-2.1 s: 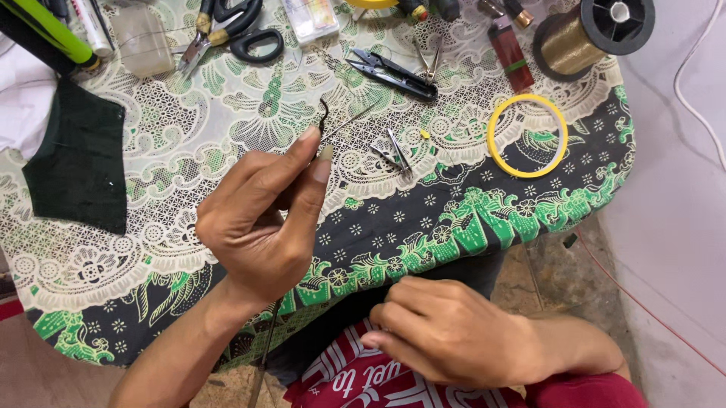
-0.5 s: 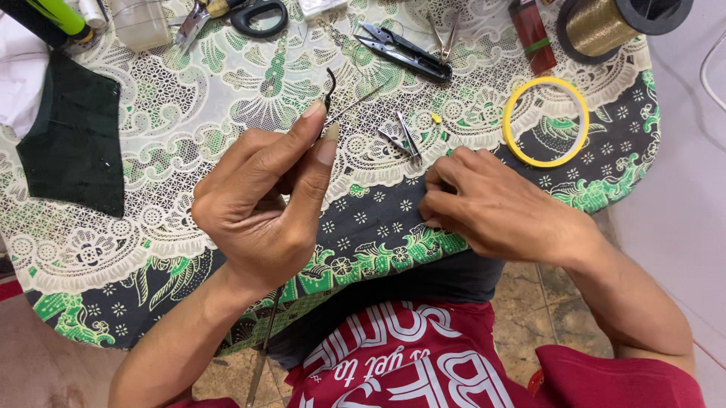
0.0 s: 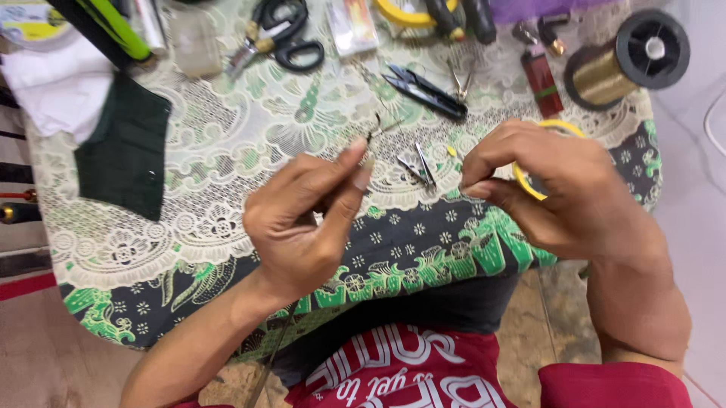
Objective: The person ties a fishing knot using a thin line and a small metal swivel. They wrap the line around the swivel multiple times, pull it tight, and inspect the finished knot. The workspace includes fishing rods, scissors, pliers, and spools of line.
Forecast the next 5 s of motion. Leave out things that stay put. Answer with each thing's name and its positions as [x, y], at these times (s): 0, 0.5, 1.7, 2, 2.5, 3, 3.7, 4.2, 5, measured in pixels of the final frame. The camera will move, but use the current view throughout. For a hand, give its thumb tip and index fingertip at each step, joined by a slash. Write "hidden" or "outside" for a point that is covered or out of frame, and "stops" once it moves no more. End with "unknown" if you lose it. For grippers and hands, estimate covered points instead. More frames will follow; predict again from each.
thin black fishing rod tip with cord end: [365, 150] [360, 147] [386, 156] [385, 155] [382, 153] [386, 156] stops
thin fishing line: [451, 188] [390, 121] hidden hidden [388, 149] [393, 146] [389, 142] [384, 139] [394, 170]
left hand: [365, 180]/[356, 155] [361, 177]/[351, 146] [407, 223]/[374, 153] [394, 215]/[368, 153] [370, 184]/[367, 151] [373, 186]/[372, 156] [370, 190]/[375, 164] [366, 190]/[370, 164] [374, 187]/[372, 158]
right hand: [465, 187]/[471, 186] [422, 120]/[410, 110] [399, 183]/[399, 184] [399, 173]/[397, 168] [397, 156]/[401, 141] [398, 142]/[409, 122] [388, 129]/[394, 118] [384, 131]/[391, 119] [414, 182]/[403, 174]

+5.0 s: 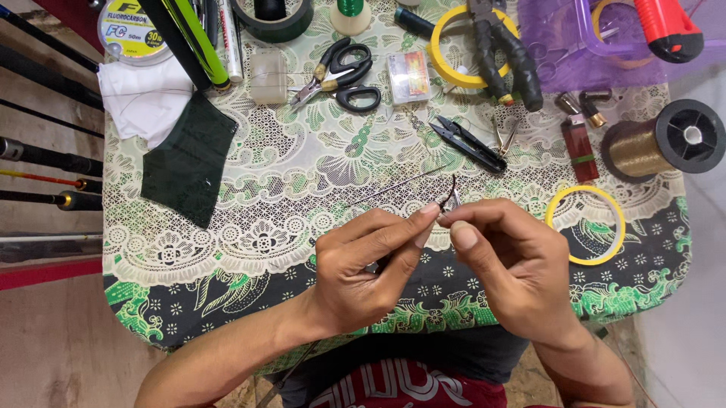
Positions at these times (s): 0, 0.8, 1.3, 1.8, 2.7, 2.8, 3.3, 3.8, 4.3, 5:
thin fishing line: [444, 218] [454, 218] [451, 219] [450, 218] [451, 218] [450, 218] [450, 219] [455, 201] [460, 181] [467, 225]
left hand: [424, 232]/[429, 207] [427, 232]/[436, 202] [432, 241]/[426, 229] [431, 238]/[433, 232] [434, 238]/[434, 218] [431, 236]/[429, 209] [427, 236]/[430, 212] [428, 236]/[432, 215] [427, 237]/[435, 217] [429, 236]/[429, 210]
right hand: [460, 231]/[448, 221] [476, 224]/[472, 219] [475, 225]/[469, 220] [474, 223]/[469, 219] [470, 224]/[467, 220] [469, 224]/[466, 220] [469, 224]/[468, 224] [495, 217]/[492, 166] [473, 163]/[482, 169] [497, 240]/[498, 247]

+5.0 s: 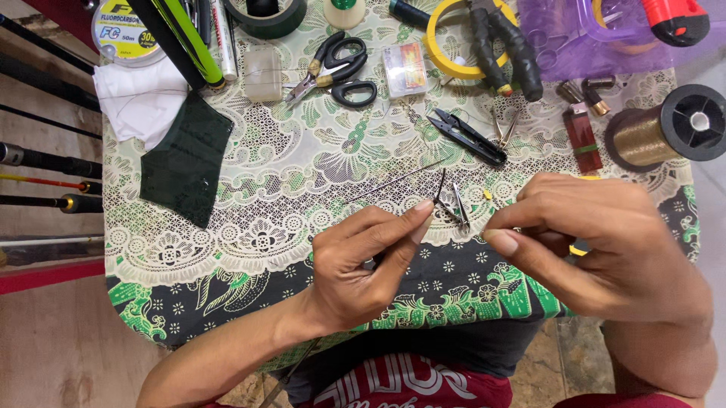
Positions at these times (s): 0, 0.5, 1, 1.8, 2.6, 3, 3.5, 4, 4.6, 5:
thin fishing line: [461, 221] [453, 212] [447, 207] [438, 200] [441, 211] [443, 207] [449, 202] stops
left hand: [423, 232]/[422, 206] [421, 228]/[420, 201] [420, 225]/[420, 204] [417, 223]/[417, 194] [419, 224]/[419, 196] [420, 225]/[421, 197] [416, 224]/[421, 196] [421, 233]/[424, 195] [421, 227]/[415, 224] [421, 227]/[417, 227]
right hand: [491, 236]/[493, 242] [484, 229]/[483, 229] [518, 197]/[410, 160] [461, 212]/[447, 207] [463, 228]/[456, 225] [469, 218]/[458, 218] [481, 215]/[471, 219] [479, 216]/[468, 211] stops

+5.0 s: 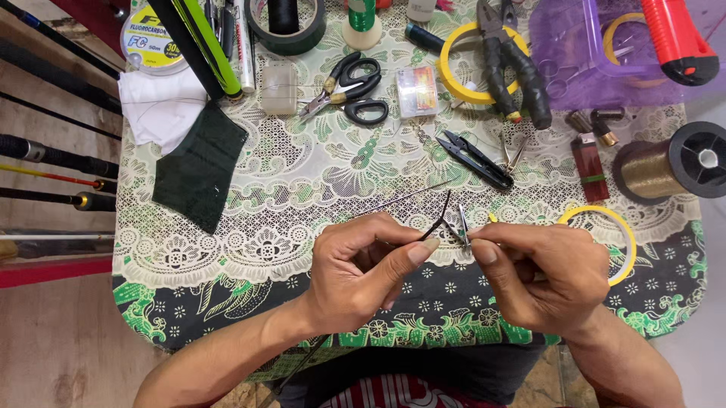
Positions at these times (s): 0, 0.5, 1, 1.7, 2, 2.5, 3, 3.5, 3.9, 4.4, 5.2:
thin fishing line: [455, 229] [455, 228] [455, 228] [473, 225] [467, 226] [462, 227] [458, 227] [458, 226] [456, 226] stops
left hand: [425, 250]/[421, 250] [420, 250]/[424, 250] [419, 247]/[431, 245] [444, 253]/[440, 249] [434, 249]/[435, 245] [430, 248]/[431, 248] [424, 247]/[431, 248] [422, 247]/[436, 243] [429, 252]/[422, 246] [426, 249]/[433, 247] [429, 251]/[421, 219]
right hand: [482, 242]/[477, 234] [478, 241]/[478, 231] [478, 240]/[474, 232] [501, 235]/[499, 229] [497, 240]/[490, 234] [488, 242]/[486, 237] [485, 240]/[480, 235] [480, 237]/[478, 235] [480, 239]/[479, 236] [481, 240]/[479, 235] [475, 244]/[471, 235]

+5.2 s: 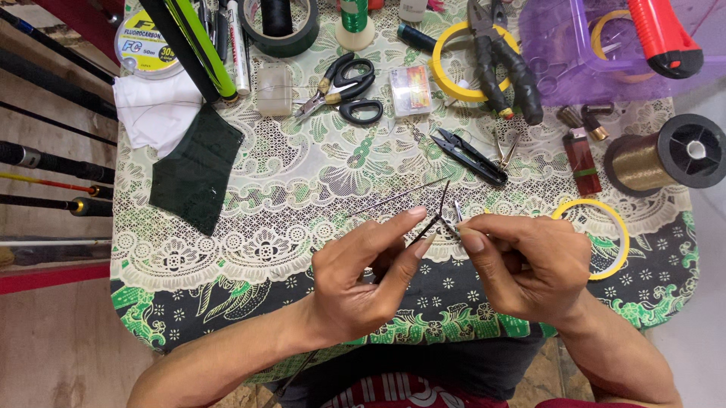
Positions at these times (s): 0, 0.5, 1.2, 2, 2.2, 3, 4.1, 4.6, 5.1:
thin black fishing rod tip with cord end: [428, 228] [436, 217] [427, 213] [427, 212] [427, 211] [429, 214] [437, 223] stops
left hand: [426, 244]/[417, 212] [423, 242]/[425, 221] [417, 236]/[418, 215] [414, 239]/[418, 215] [415, 239]/[417, 215] [415, 242]/[417, 218] [421, 250]/[427, 224] stops
right hand: [471, 236]/[467, 229] [468, 237]/[466, 230] [522, 199]/[495, 162] [469, 217]/[456, 216] [483, 230]/[475, 231] [484, 215]/[420, 208] [472, 217]/[461, 199] [475, 239]/[479, 179] [477, 235]/[477, 177]

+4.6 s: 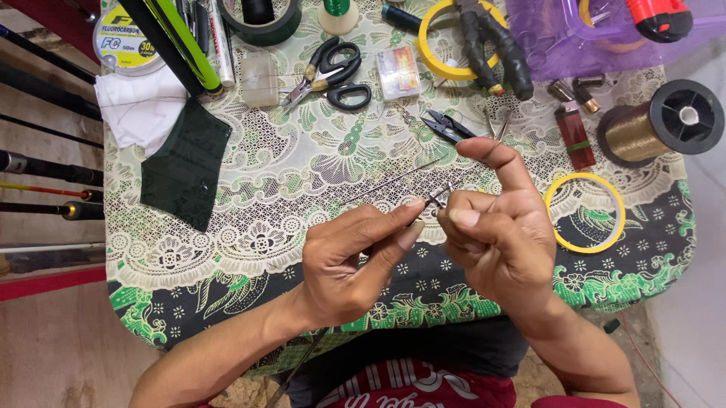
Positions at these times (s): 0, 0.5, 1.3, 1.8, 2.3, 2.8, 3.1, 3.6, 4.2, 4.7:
left hand: [414, 235]/[416, 205] [412, 232]/[418, 202] [420, 239]/[421, 207] [413, 233]/[412, 223] [410, 228]/[420, 223] [421, 236]/[420, 210] [418, 232]/[415, 218] [415, 228]/[408, 203] stops
right hand: [464, 214]/[465, 154] [466, 210]/[464, 152] [459, 204]/[455, 150] [459, 201]/[460, 151] [462, 203]/[457, 153] [461, 203]/[457, 152] [460, 204]/[455, 151] [460, 208]/[450, 206] [457, 210]/[443, 210] [457, 209]/[442, 213]

